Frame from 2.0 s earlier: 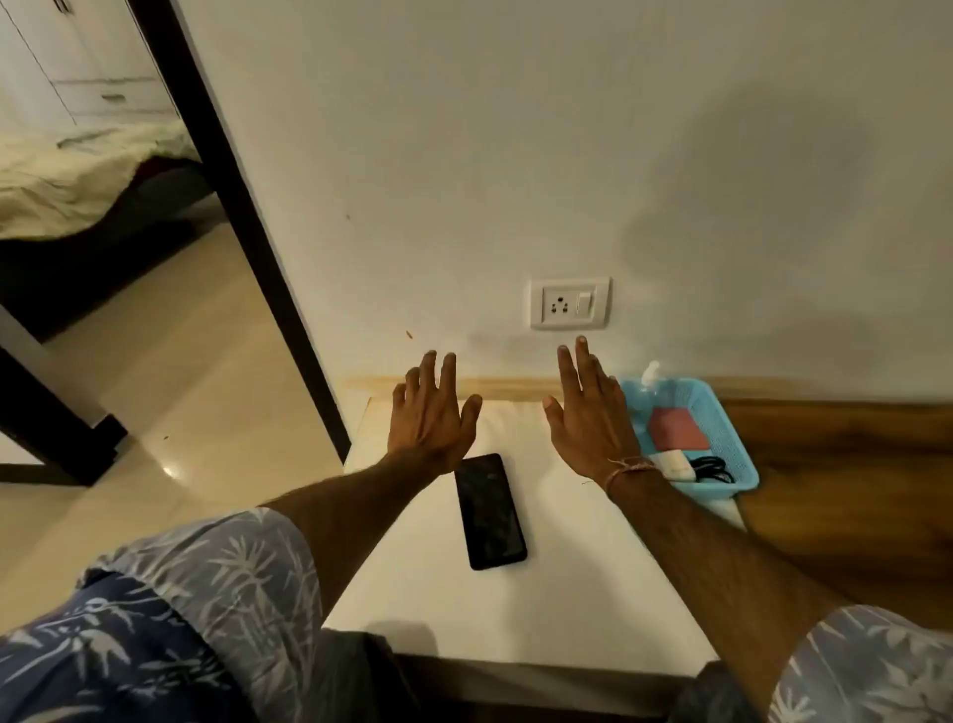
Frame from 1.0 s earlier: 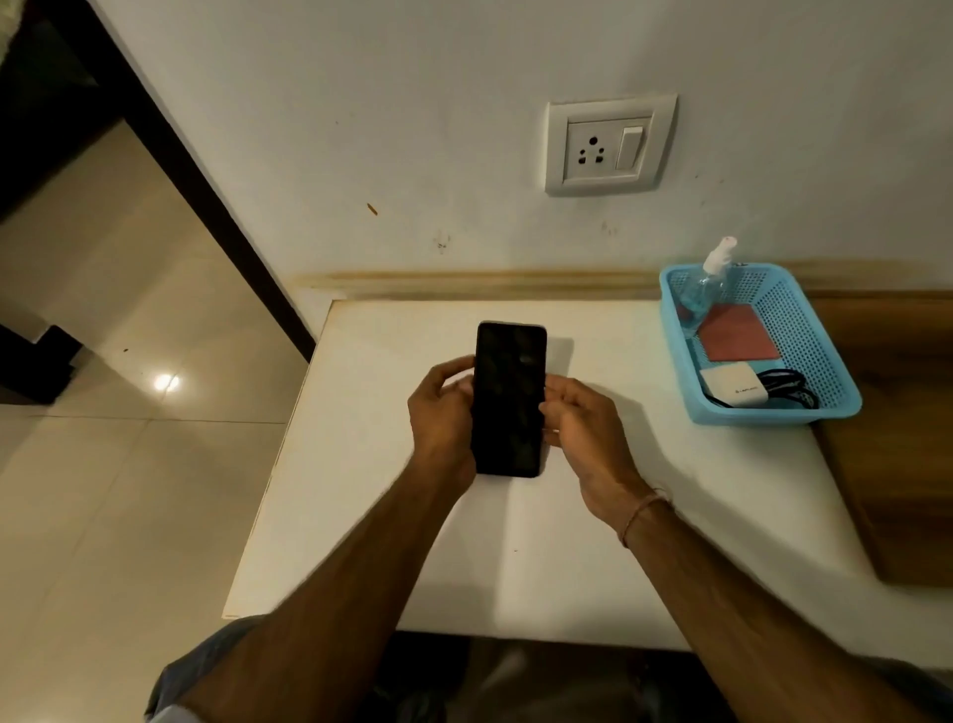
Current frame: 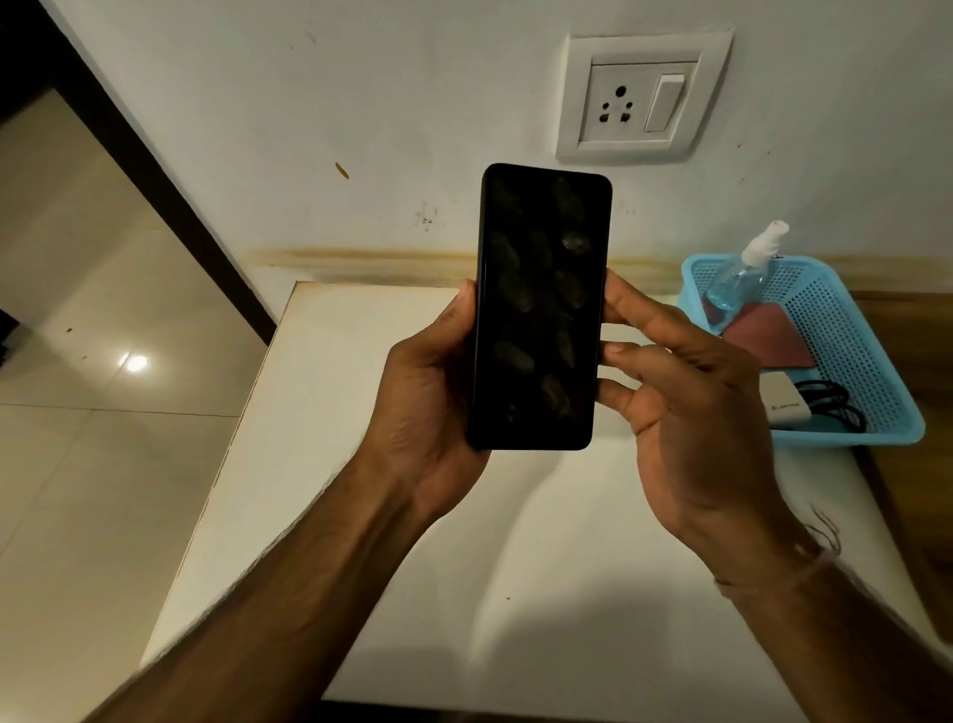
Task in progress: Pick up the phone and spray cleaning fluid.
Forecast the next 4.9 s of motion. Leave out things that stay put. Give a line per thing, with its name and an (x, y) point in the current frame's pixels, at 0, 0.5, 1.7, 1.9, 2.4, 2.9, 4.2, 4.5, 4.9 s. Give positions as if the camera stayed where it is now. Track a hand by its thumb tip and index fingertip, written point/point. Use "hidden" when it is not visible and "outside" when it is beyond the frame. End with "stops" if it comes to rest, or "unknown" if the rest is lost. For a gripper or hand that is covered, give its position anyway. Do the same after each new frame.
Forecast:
black smartphone: (539, 307) (524, 323) (509, 320) (503, 320) (508, 320) (526, 310) (494, 304) (495, 304) (521, 309)
clear spray bottle: (742, 277) (742, 277) (766, 250) (698, 262) (617, 372) (605, 351) (633, 416) (630, 410) (657, 339)
left hand: (477, 295)/(534, 289) (464, 285)/(529, 289) (458, 273)/(520, 273) (455, 275)/(517, 275) (451, 276)/(517, 278) (461, 272)/(530, 275) (442, 267)/(498, 268) (443, 265)/(502, 267) (462, 271)/(520, 273)
right hand: (618, 343)/(599, 273) (597, 337)/(577, 278) (732, 253)/(797, 223) (677, 250)/(766, 165) (566, 327)/(620, 222) (558, 327)/(617, 224) (596, 382)/(640, 294) (588, 374)/(643, 284) (606, 311)/(677, 193)

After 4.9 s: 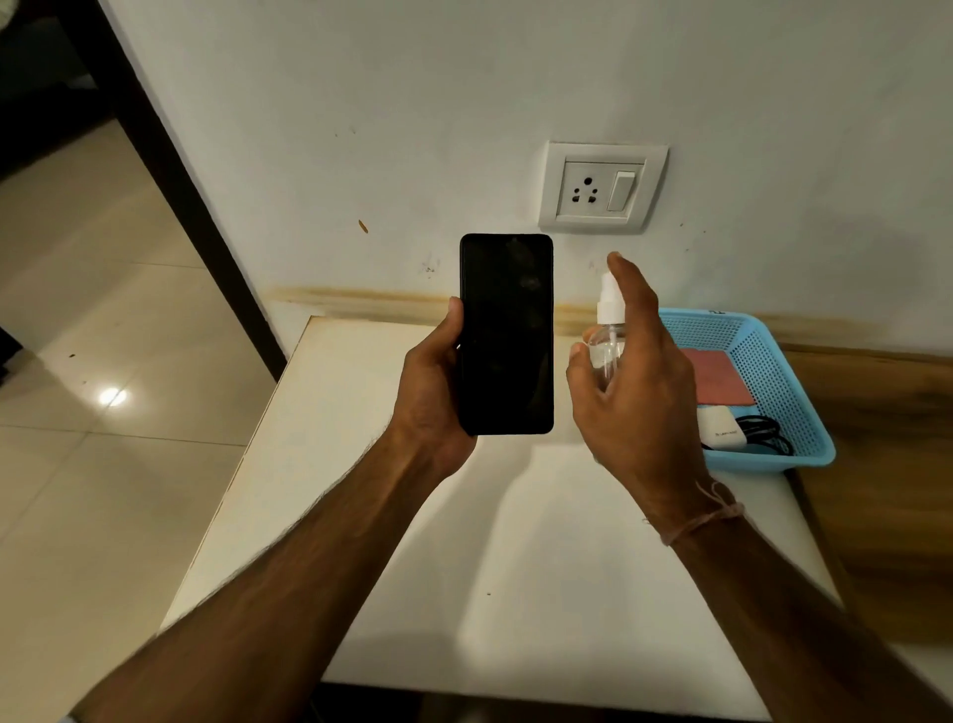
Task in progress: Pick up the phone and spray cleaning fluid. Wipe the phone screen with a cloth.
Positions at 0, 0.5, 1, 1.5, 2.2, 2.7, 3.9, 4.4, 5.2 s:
clear spray bottle: (605, 359) (619, 356) (612, 357) (628, 343) (604, 378) (622, 384) (602, 376) stops
pink cleaning cloth: (716, 377) (716, 377) (716, 377) (716, 377) (716, 377) (716, 377) (696, 381) (737, 345) (492, 306)
right hand: (571, 342)/(620, 258) (579, 326)/(625, 259) (574, 321)/(620, 257) (604, 330)/(655, 268) (598, 353)/(623, 339) (617, 317)/(633, 328) (686, 374)/(736, 336) (708, 341)/(719, 333) (590, 292)/(585, 265)

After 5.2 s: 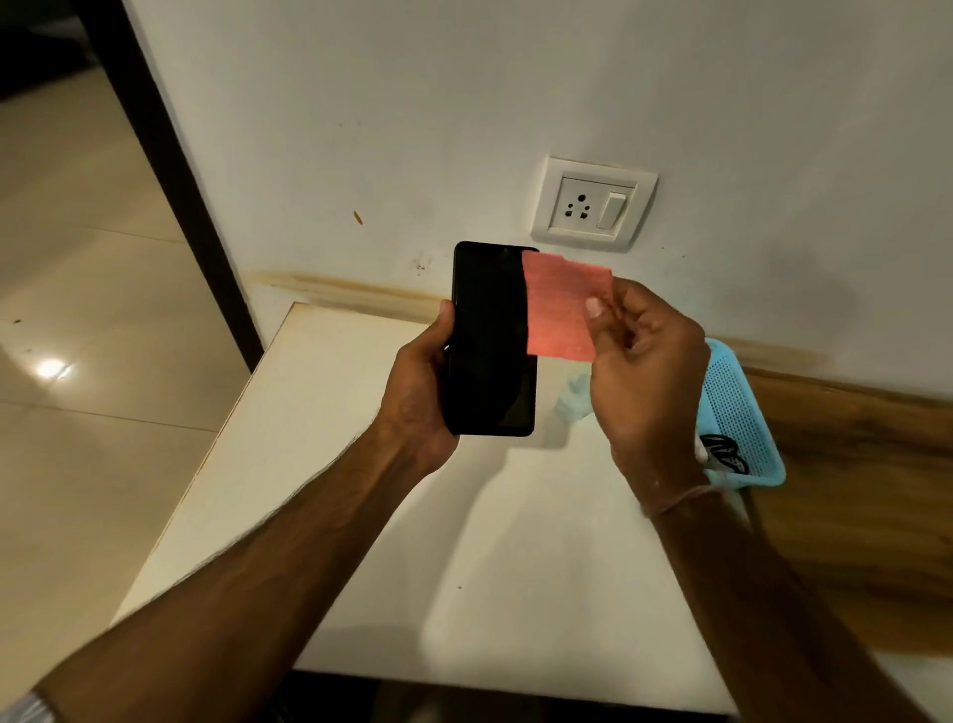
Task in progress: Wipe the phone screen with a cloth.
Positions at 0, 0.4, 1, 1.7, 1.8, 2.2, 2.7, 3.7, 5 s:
pink cleaning cloth: (569, 307) (500, 343) (514, 366) (497, 361) (493, 364) (468, 373) (477, 364) (487, 372) (494, 249)
left hand: (454, 304)/(500, 314) (451, 303)/(503, 321) (453, 309)/(509, 317) (448, 313)/(504, 323) (449, 314)/(505, 323) (438, 306)/(502, 315) (434, 307)/(498, 311) (438, 291)/(523, 309) (455, 301)/(510, 310)
right hand: (584, 303)/(582, 277) (497, 380)/(490, 342) (525, 346)/(545, 321) (527, 395)/(508, 360) (509, 403)/(498, 361) (505, 399)/(476, 389) (528, 393)/(489, 361) (528, 393)/(501, 383) (476, 290)/(473, 218)

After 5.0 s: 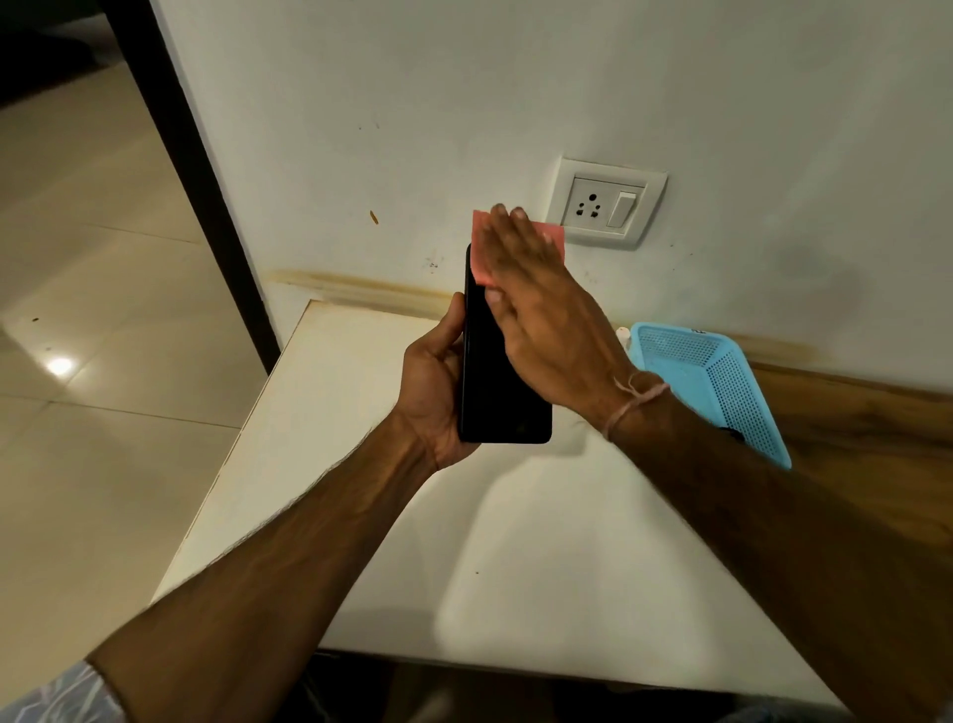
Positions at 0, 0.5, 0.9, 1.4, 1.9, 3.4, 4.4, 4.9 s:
black smartphone: (503, 343) (493, 333) (494, 336) (506, 344) (494, 338) (502, 367) stops
pink cleaning cloth: (515, 249) (474, 369) (513, 433) (539, 275) (485, 409) (499, 304) (535, 315) (506, 304)
left hand: (473, 298)/(524, 306) (460, 304)/(539, 319) (459, 300)/(534, 314) (474, 309)/(532, 314) (462, 306)/(538, 321) (479, 338)/(527, 325) (474, 337)/(525, 345) (469, 334)/(519, 342)
right hand: (494, 287)/(490, 219) (462, 417)/(437, 355) (516, 484)/(485, 421) (508, 302)/(519, 239) (465, 452)/(452, 382) (463, 331)/(482, 267) (514, 340)/(512, 284) (511, 328)/(492, 298)

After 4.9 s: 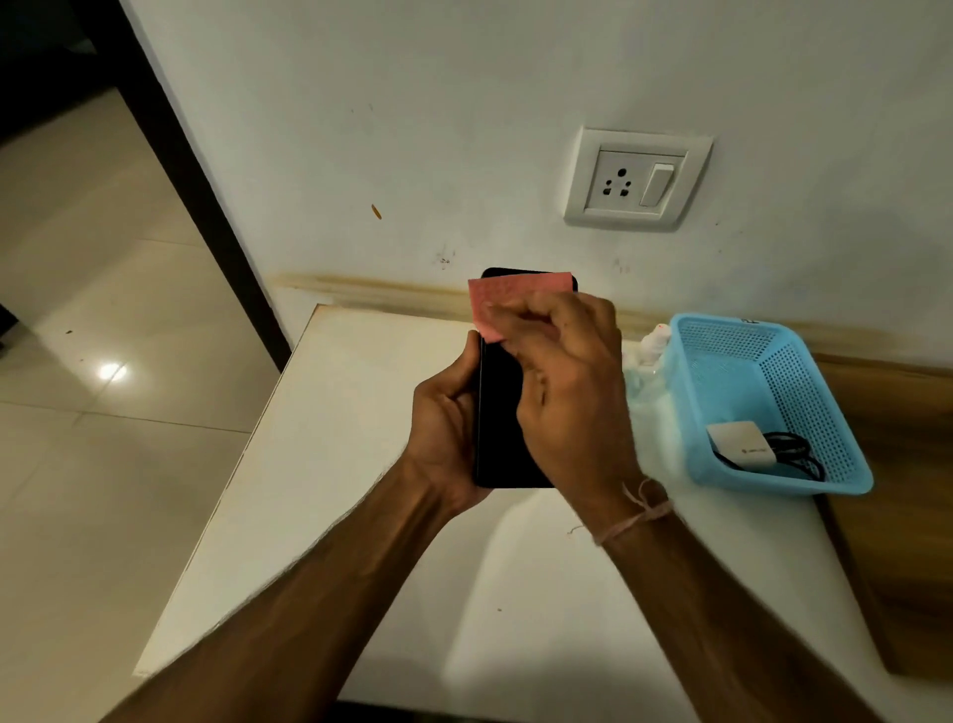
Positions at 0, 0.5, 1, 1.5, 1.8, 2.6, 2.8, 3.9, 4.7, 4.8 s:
pink cleaning cloth: (520, 307) (563, 285) (545, 288) (553, 287) (571, 285) (529, 313) (542, 306) (481, 334) (503, 283) (481, 350)
right hand: (527, 335)/(504, 300) (533, 324)/(515, 287) (534, 317)/(525, 281) (523, 317)/(515, 284) (560, 310)/(554, 277) (515, 341)/(502, 302) (542, 329)/(529, 288) (505, 373)/(475, 357) (512, 335)/(485, 316) (508, 387)/(474, 373)

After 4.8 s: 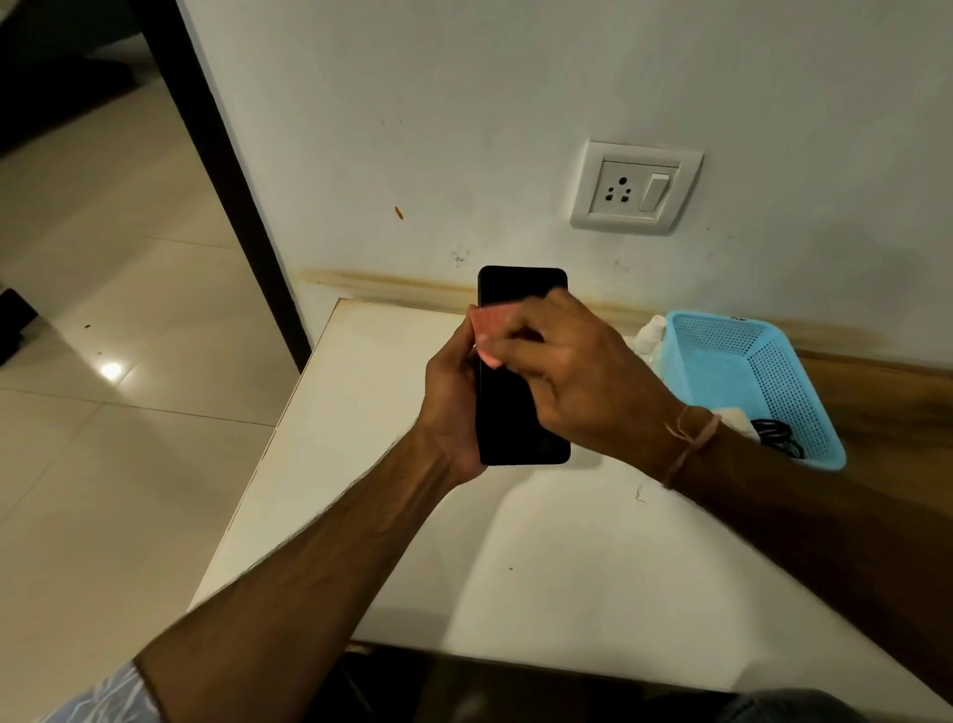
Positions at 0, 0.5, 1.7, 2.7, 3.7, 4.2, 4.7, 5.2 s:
black smartphone: (523, 365) (530, 368) (535, 363) (540, 362) (540, 357) (529, 349) (521, 347) (517, 347)
pink cleaning cloth: (502, 331) (510, 349) (531, 273) (535, 279) (525, 327) (533, 402) (561, 343) (547, 416)
left hand: (488, 313)/(546, 331) (497, 314)/(555, 336) (507, 306)/(568, 336) (517, 307)/(579, 343) (511, 303)/(580, 339) (494, 300)/(575, 322) (482, 296)/(560, 316) (480, 293)/(562, 312)
right hand: (525, 363)/(495, 351) (545, 364)/(514, 351) (547, 321)/(515, 318) (552, 310)/(530, 310) (547, 339)/(525, 335) (570, 407)/(517, 412) (581, 364)/(552, 366) (581, 439)/(542, 430)

